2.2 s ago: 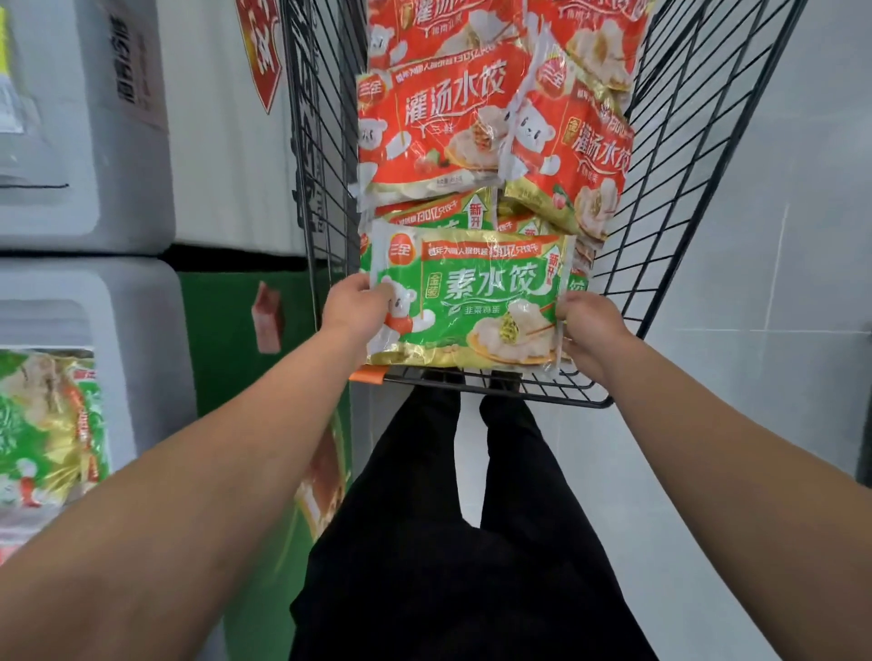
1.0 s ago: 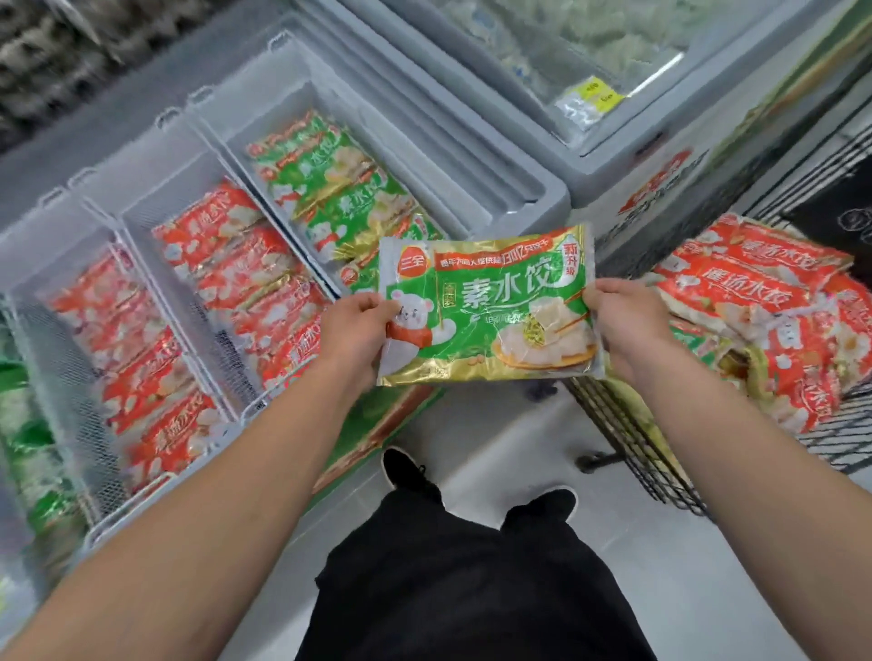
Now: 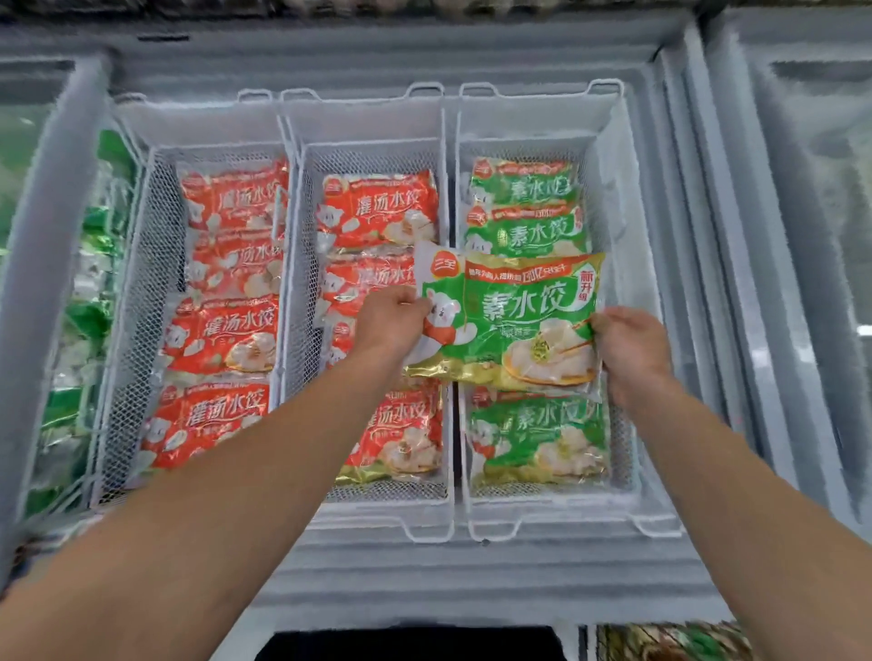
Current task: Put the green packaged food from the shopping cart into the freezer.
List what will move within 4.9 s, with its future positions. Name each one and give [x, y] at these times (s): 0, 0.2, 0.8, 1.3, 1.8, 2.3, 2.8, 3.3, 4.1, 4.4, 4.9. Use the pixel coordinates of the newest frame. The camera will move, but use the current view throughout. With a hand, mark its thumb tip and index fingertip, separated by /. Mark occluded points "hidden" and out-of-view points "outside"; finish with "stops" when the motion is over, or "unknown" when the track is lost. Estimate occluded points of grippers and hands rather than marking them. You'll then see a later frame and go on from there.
green dumpling bag: [507, 316] [521, 261] [528, 167] [529, 183] stops
left hand: [427, 300]/[432, 310] [450, 247]/[459, 253] [506, 166]/[482, 155] [492, 232]/[472, 216] [476, 436]/[469, 393] outside outside outside outside outside outside
right hand: [590, 322]/[578, 326] [599, 253]/[587, 255] [577, 153]/[581, 148] [557, 226]/[564, 215] [568, 478]/[584, 450] outside outside outside outside outside outside

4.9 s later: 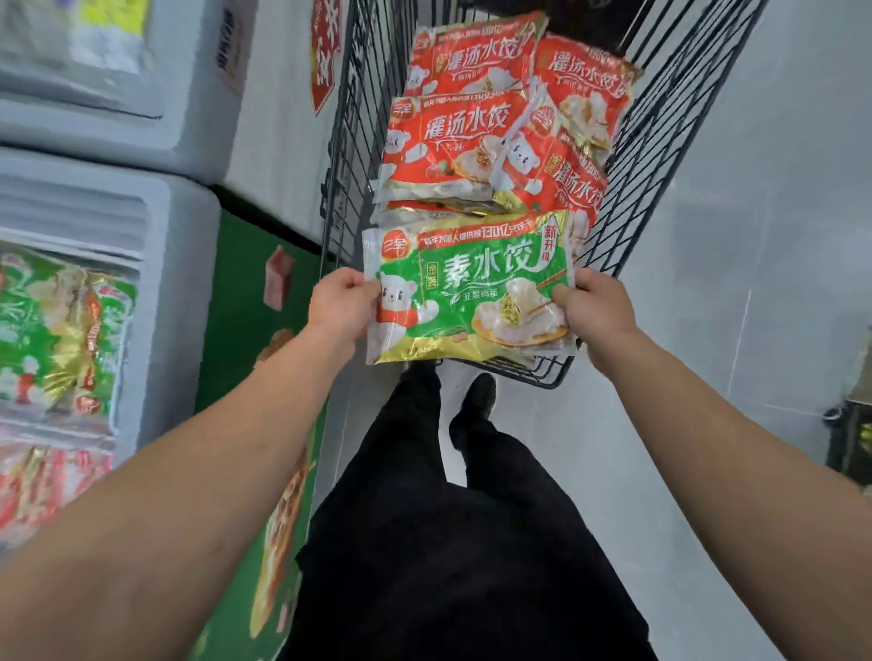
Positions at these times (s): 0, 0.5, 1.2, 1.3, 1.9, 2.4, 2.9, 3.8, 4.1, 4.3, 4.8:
green dumpling bag: [470, 288] [378, 357] outside outside [16, 400] [90, 361] [88, 353] stops
left hand: [376, 290]/[370, 295] [256, 412]/[247, 427] outside outside outside [47, 435]/[50, 427] [6, 464]/[22, 448] [340, 344]/[335, 321] [427, 302]/[421, 286] [437, 286]/[432, 270] [405, 250]/[405, 242]
right hand: [555, 296]/[544, 295] [475, 334]/[449, 337] outside outside [6, 323]/[17, 335] [99, 309]/[101, 314] [47, 345]/[57, 317] [476, 334]/[478, 306] [540, 322]/[543, 299] [532, 315]/[536, 295] [502, 269]/[504, 274]

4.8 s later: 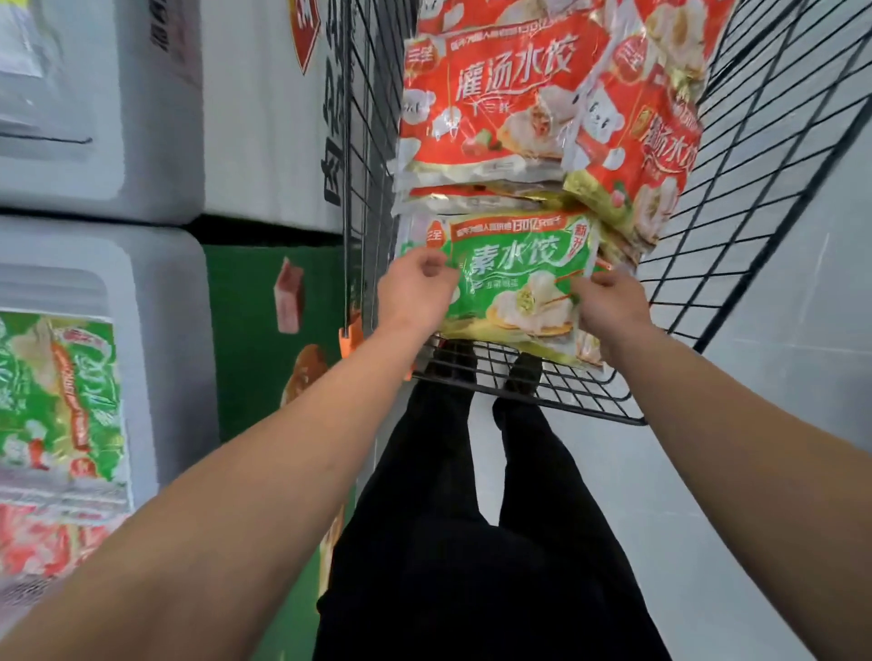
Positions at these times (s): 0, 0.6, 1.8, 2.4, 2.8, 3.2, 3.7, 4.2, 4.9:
green dumpling bag: [507, 277] [535, 294] [504, 388] [145, 611] [15, 637] outside outside outside outside
left hand: [450, 268]/[447, 254] [456, 271]/[438, 256] [346, 483]/[369, 491] outside outside outside outside outside outside
right hand: [571, 279]/[573, 286] [633, 306]/[623, 313] [684, 366]/[684, 393] [161, 574]/[173, 560] outside outside outside outside outside

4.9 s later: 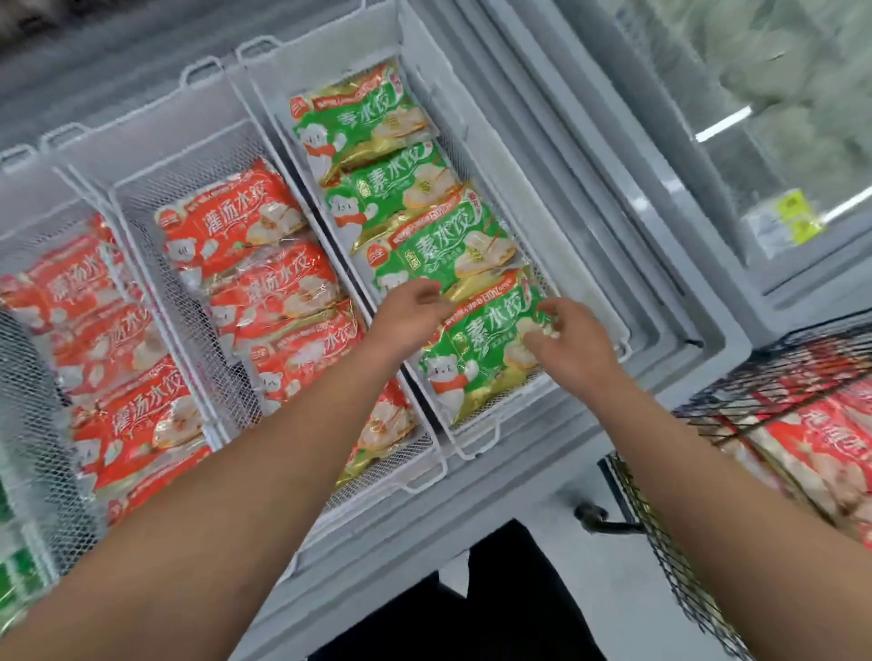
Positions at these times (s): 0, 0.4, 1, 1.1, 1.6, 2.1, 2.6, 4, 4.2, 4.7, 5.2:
green dumpling bag: hidden [747, 554] [747, 554] [747, 554] [753, 574] [729, 546] [727, 539] [591, 477] [513, 451] [422, 378] [412, 253]
left hand: [457, 304]/[442, 283] [665, 434]/[647, 401] [866, 616]/[842, 576] [858, 609]/[833, 571] [750, 538]/[734, 522] [731, 493]/[735, 499] [732, 488]/[742, 485] [490, 564]/[486, 584] [394, 532]/[382, 550] [291, 437]/[285, 438] [322, 284]/[334, 287]
right hand: [527, 335]/[537, 303] [719, 493]/[725, 471] outside outside/[870, 650] [789, 614]/[787, 602] [772, 598]/[773, 601] [774, 612]/[765, 596] [763, 517]/[743, 510] [662, 472]/[639, 476] [518, 363]/[501, 370] [487, 182]/[478, 204]

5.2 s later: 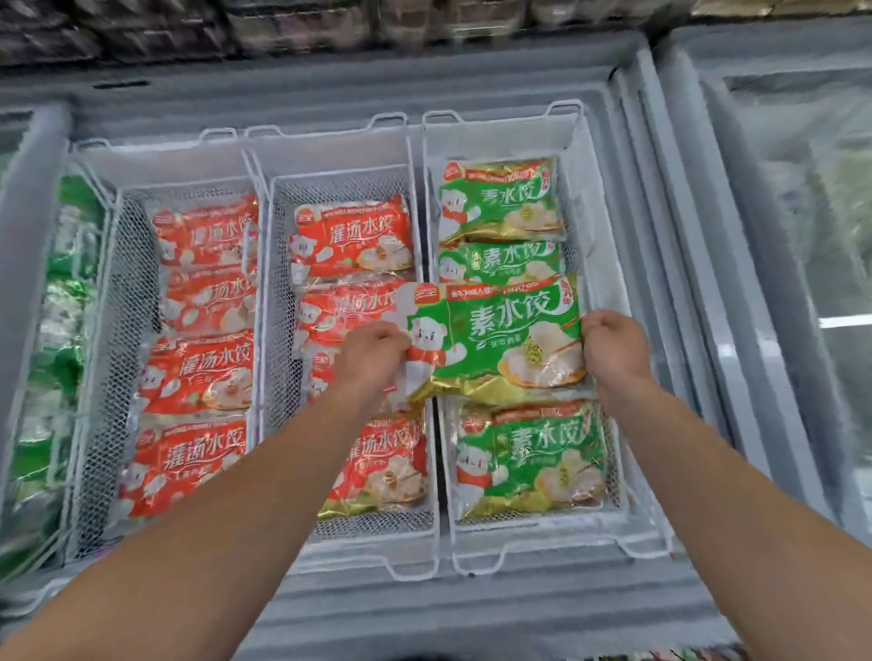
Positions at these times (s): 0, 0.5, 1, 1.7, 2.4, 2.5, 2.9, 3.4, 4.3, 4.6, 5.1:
green dumpling bag: [490, 339] [505, 264] [504, 258] [508, 274] stops
left hand: [403, 343]/[412, 351] [453, 258]/[450, 259] [446, 283]/[451, 273] [438, 516]/[438, 465] outside outside outside outside outside outside outside
right hand: [588, 315]/[571, 329] [584, 244]/[571, 246] [550, 279]/[562, 264] [558, 554]/[573, 519] outside outside outside outside outside outside outside

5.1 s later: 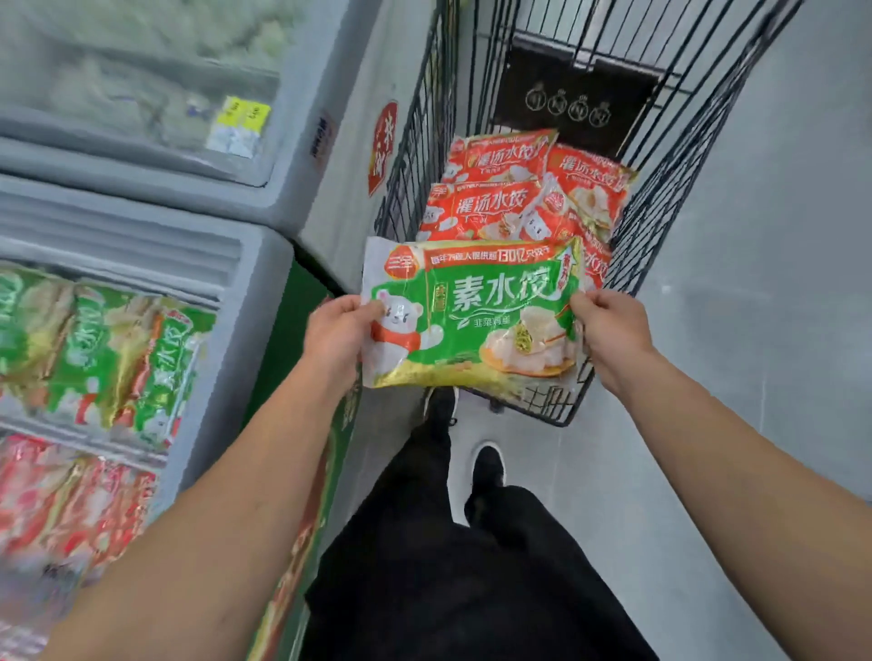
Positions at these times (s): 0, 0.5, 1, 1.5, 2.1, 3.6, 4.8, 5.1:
green dumpling bag: [473, 313] [250, 414] outside outside outside outside hidden hidden
left hand: [392, 313]/[387, 319] [150, 463]/[145, 485] outside outside outside outside [422, 349]/[412, 334] [446, 316]/[437, 305]
right hand: [571, 299]/[564, 311] [355, 312]/[356, 328] [10, 406]/[1, 422] outside outside outside [522, 346]/[524, 330] [519, 342]/[527, 333]

